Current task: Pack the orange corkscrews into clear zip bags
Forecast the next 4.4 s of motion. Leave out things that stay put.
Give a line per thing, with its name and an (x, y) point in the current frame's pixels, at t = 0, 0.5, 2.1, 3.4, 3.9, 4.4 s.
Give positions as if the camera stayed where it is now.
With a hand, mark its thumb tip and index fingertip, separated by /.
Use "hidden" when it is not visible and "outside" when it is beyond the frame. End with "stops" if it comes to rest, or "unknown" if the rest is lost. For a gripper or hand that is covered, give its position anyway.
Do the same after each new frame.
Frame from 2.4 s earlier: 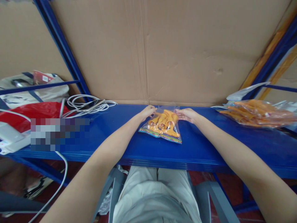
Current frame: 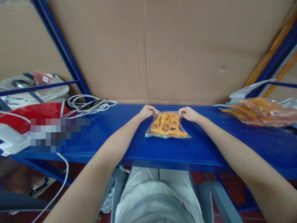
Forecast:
clear bag with colourful header: (168, 125) (167, 124) (181, 107) hidden (255, 97) (255, 97)
bunch of orange corkscrews: (168, 125) (167, 124) (183, 106) hidden hidden (258, 97)
left hand: (155, 115)/(157, 113) (152, 115)/(155, 117) (155, 106)/(158, 102) (89, 119)/(89, 122) unknown
right hand: (183, 115)/(182, 117) (177, 112)/(181, 117) (191, 98)/(192, 99) unknown

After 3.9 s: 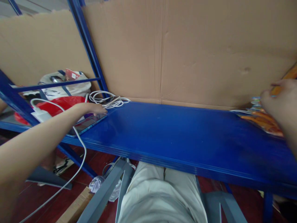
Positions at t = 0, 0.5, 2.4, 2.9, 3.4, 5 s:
smartphone in blue case: (87, 124) (87, 124) (107, 118) (106, 118) (105, 115) (105, 115)
right hand: (265, 88)/(270, 85) (245, 104)/(244, 101) (244, 107)/(244, 107) stops

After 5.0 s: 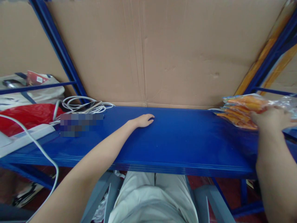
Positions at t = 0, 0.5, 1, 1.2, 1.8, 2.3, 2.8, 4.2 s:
clear bag with colourful header: hidden (249, 102) (246, 102) (248, 98) (168, 107) (168, 112) (171, 114) (177, 95)
bunch of orange corkscrews: hidden (245, 102) (238, 102) (241, 97) (168, 108) (168, 113) (170, 116) (175, 103)
left hand: (153, 120)/(155, 118) (153, 120)/(154, 117) (153, 121)/(155, 118) (153, 120)/(155, 118) (153, 117)/(151, 105) (152, 117)/(156, 113) (158, 117)/(160, 113) (164, 89)/(166, 91)

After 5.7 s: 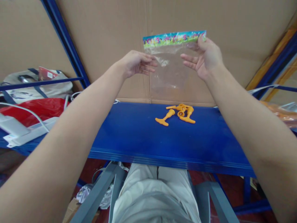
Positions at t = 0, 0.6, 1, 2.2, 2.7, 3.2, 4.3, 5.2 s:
clear bag with colourful header: (173, 65) (149, 68) (139, 86) (125, 98) stops
left hand: (150, 60)/(156, 60) (131, 75)/(134, 67) unknown
right hand: (199, 38)/(192, 38) (156, 81)/(153, 82) (153, 100)/(146, 100) (155, 123)/(155, 116) (161, 117)/(159, 119) (162, 115)/(160, 117) (177, 105)/(174, 105) (253, 111)/(247, 107)

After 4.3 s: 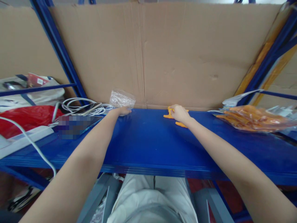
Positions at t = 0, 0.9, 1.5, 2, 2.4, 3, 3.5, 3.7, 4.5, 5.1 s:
clear bag with colourful header: (253, 115) (255, 115) (252, 113) (248, 110) (246, 108) (199, 98) (165, 101) (159, 103) (167, 102) (167, 100)
bunch of orange corkscrews: (251, 114) (253, 114) (249, 111) (246, 109) (243, 107) (197, 98) (166, 101) (161, 105) (166, 105) (166, 103)
left hand: (131, 111)/(129, 108) (133, 114)/(135, 112) (133, 115)/(136, 112) (134, 115)/(136, 113) (134, 115)/(137, 113) (138, 114)/(141, 109) (154, 110)/(156, 103) (148, 107)/(149, 107) (155, 101)/(154, 99) (157, 99)/(159, 98)
right hand: (173, 110)/(169, 110) (244, 115)/(238, 110) unknown

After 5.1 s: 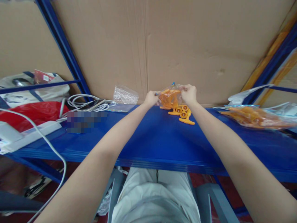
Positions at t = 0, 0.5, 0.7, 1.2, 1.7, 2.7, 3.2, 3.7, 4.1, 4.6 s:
clear bag with colourful header: (170, 96) (172, 94) (171, 93) (171, 78) (141, 47) (127, 90) (124, 99) stops
bunch of orange corkscrews: (169, 99) (170, 101) (170, 102) (168, 109) (163, 115) (163, 115) (161, 114) (161, 114) (161, 114) (165, 113)
left hand: (160, 95)/(162, 95) (164, 89)/(164, 93) (163, 87)/(162, 90) (158, 71)/(159, 72) (131, 60)/(131, 41) unknown
right hand: (180, 88)/(179, 90) (179, 81)/(181, 82) (180, 79)/(182, 80) (184, 57)/(185, 59) (159, 52)/(160, 52) (170, 110)/(165, 109) (166, 121)/(164, 112) (165, 118)/(165, 112) (167, 117)/(165, 113) (168, 123)/(166, 113)

